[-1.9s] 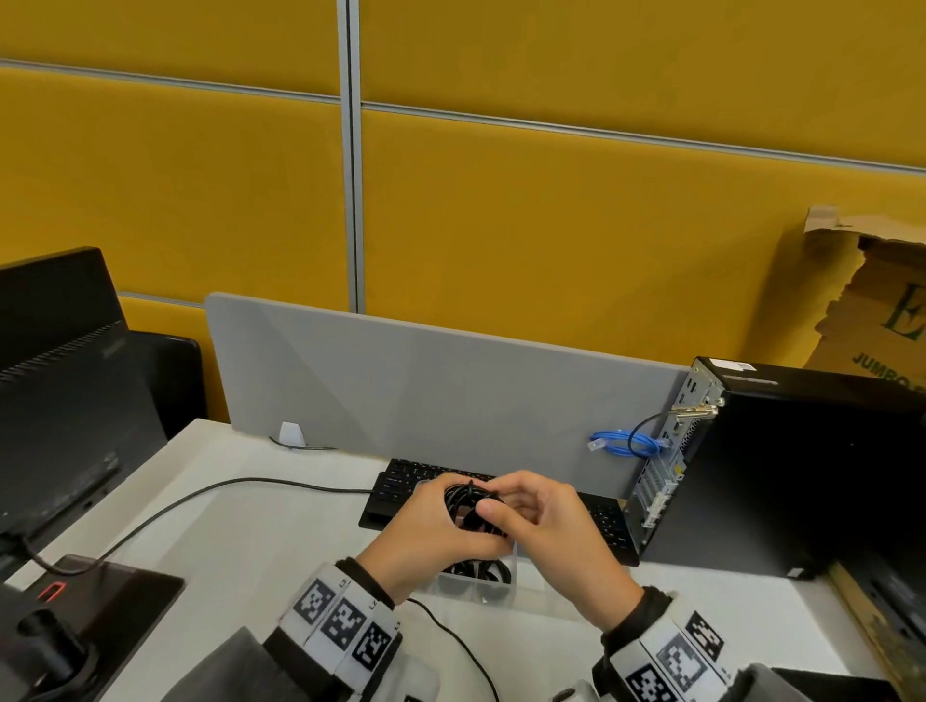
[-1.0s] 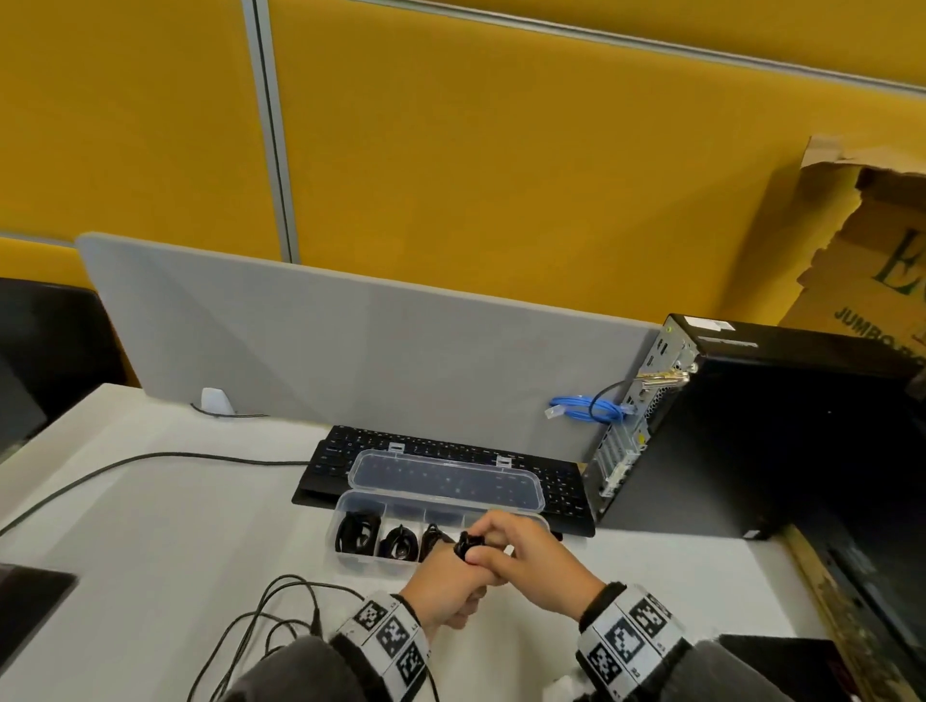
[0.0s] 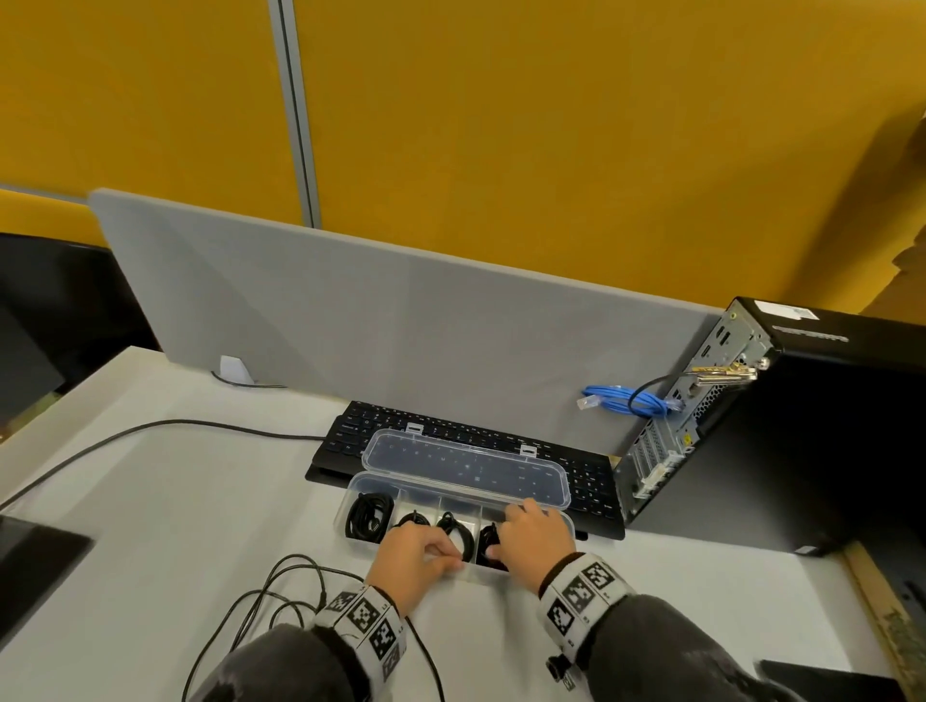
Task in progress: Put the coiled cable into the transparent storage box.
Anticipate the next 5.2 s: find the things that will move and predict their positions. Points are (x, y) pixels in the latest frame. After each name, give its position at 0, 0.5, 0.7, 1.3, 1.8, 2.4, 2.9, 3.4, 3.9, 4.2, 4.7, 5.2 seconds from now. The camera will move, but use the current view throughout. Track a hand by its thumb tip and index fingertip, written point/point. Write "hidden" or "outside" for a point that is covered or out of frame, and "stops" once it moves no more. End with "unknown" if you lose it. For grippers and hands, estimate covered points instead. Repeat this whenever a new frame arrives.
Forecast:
black USB cable: (278, 601) (278, 601) (278, 601) (363, 648) (482, 541) (450, 529) (418, 550) (403, 576) (395, 604) (397, 521) (364, 523) (390, 552)
left hand: (467, 558)/(468, 557) (456, 556)/(461, 550) (388, 517)/(400, 512) (358, 552)/(366, 555) (328, 516)/(291, 555) (374, 542)/(356, 587) (411, 527)/(417, 576) (413, 543)/(411, 596) (427, 557)/(409, 612) (381, 484)/(442, 510) (365, 486)/(421, 548) (398, 517)/(443, 569)
right hand: (489, 544)/(506, 528) (491, 538)/(490, 536) (437, 558)/(453, 553) (402, 523)/(395, 543) (663, 500)/(687, 464) (550, 460)/(544, 493) (440, 534)/(432, 575) (430, 561)/(423, 626) (405, 614)/(412, 661) (402, 603)/(398, 618) (442, 569)/(440, 589) (435, 555)/(420, 559)

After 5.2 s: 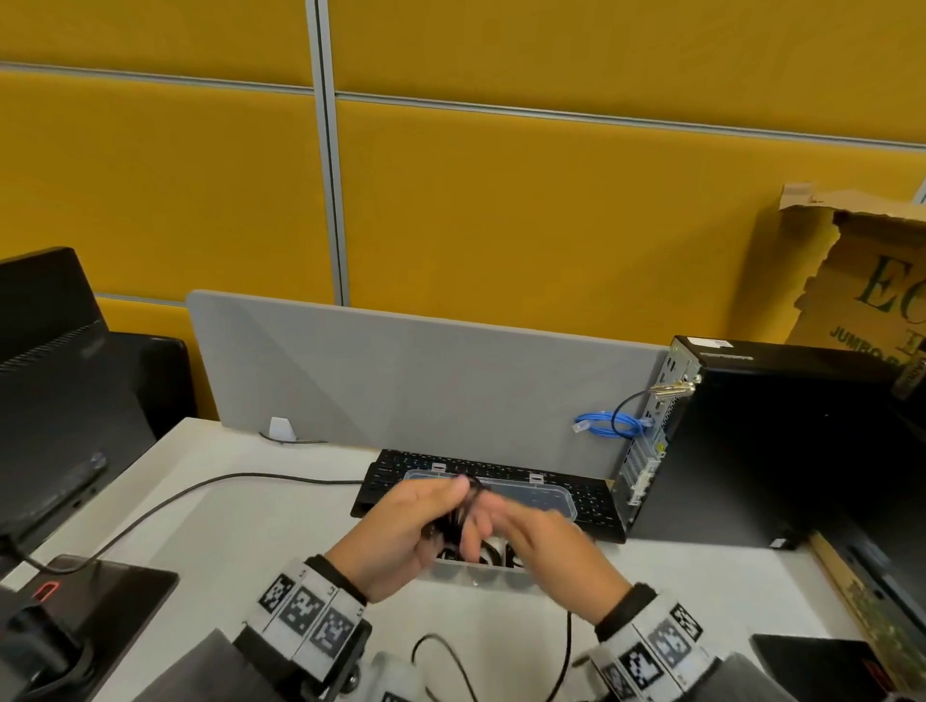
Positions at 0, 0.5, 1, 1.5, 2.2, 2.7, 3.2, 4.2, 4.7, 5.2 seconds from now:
black USB cable: (459, 514) (439, 513) (458, 511) (468, 504) (466, 517) (383, 457) (449, 490) (447, 509) (458, 519) (460, 508)
left hand: (471, 473)/(501, 507) (471, 521)/(460, 547) (483, 509)/(484, 530) (483, 519)/(499, 533) (513, 548)/(476, 537) (401, 462)/(381, 479) (458, 497)/(476, 491) (484, 529)/(470, 543) (485, 543)/(470, 535) (475, 538)/(476, 483)
right hand: (486, 522)/(474, 531) (509, 494)/(520, 513) (481, 496)/(484, 511) (485, 512)/(481, 549) (491, 546)/(499, 572) (511, 519)/(520, 558) (496, 523)/(480, 507) (463, 509)/(460, 508) (465, 530)/(471, 533) (462, 514)/(463, 525)

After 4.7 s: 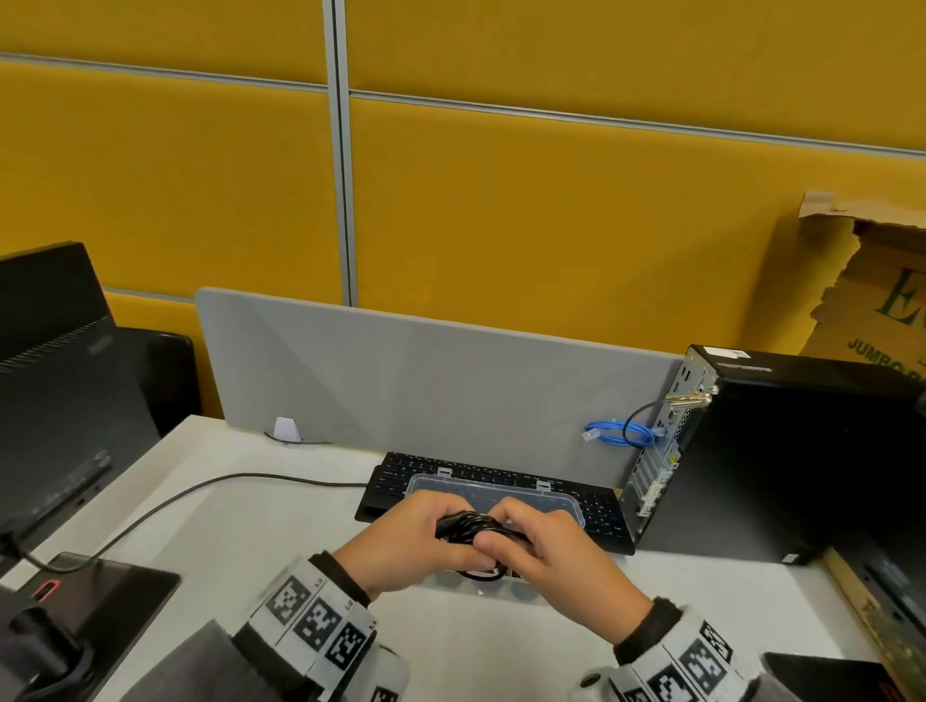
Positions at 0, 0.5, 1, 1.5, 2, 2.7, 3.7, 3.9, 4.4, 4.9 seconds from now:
black USB cable: (470, 531) (472, 519) (475, 503) (478, 490) (470, 491) (467, 459) (460, 457) (466, 489) (475, 493) (474, 498)
left hand: (497, 556)/(481, 547) (487, 551)/(488, 493) (466, 464)/(491, 465) (466, 453)/(497, 446) (464, 455)/(484, 458) (460, 435)/(463, 416) (477, 447)/(477, 434) (467, 458)/(472, 472) (464, 467)/(486, 464) (468, 466)/(478, 468)
right hand: (478, 544)/(483, 546) (474, 525)/(475, 537) (525, 476)/(521, 494) (506, 457)/(485, 456) (470, 474)/(474, 443) (502, 469)/(495, 466) (480, 467)/(467, 493) (509, 466)/(512, 469) (501, 460)/(478, 463) (479, 475)/(487, 464)

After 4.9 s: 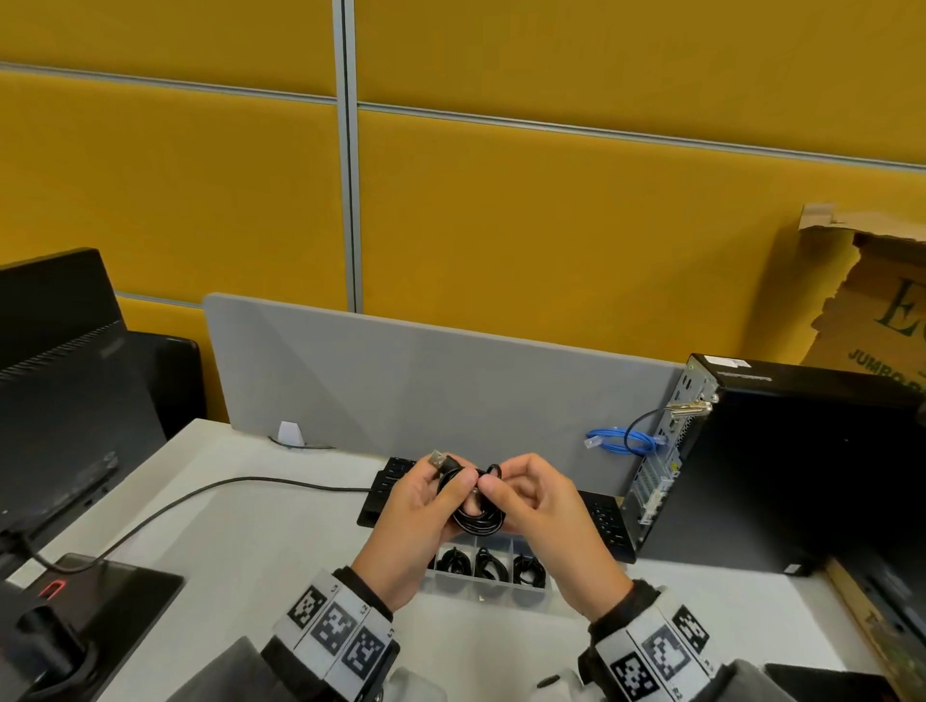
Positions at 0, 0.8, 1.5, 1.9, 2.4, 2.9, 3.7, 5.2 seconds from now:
black USB cable: (476, 502) (486, 516) (462, 510) (464, 514) (475, 526) (494, 544) (530, 555) (559, 581)
left hand: (471, 470)/(480, 472) (476, 498)/(484, 480) (480, 539)/(473, 489) (479, 553)/(472, 484) (484, 551)/(476, 478) (510, 550)/(506, 522) (556, 585)/(540, 515) (500, 584)/(500, 581)
right hand: (482, 479)/(490, 468) (487, 499)/(485, 474) (466, 515)/(476, 489) (471, 505)/(481, 484) (486, 511)/(482, 512) (489, 524)/(484, 525) (520, 555)/(513, 537) (568, 574)/(565, 566)

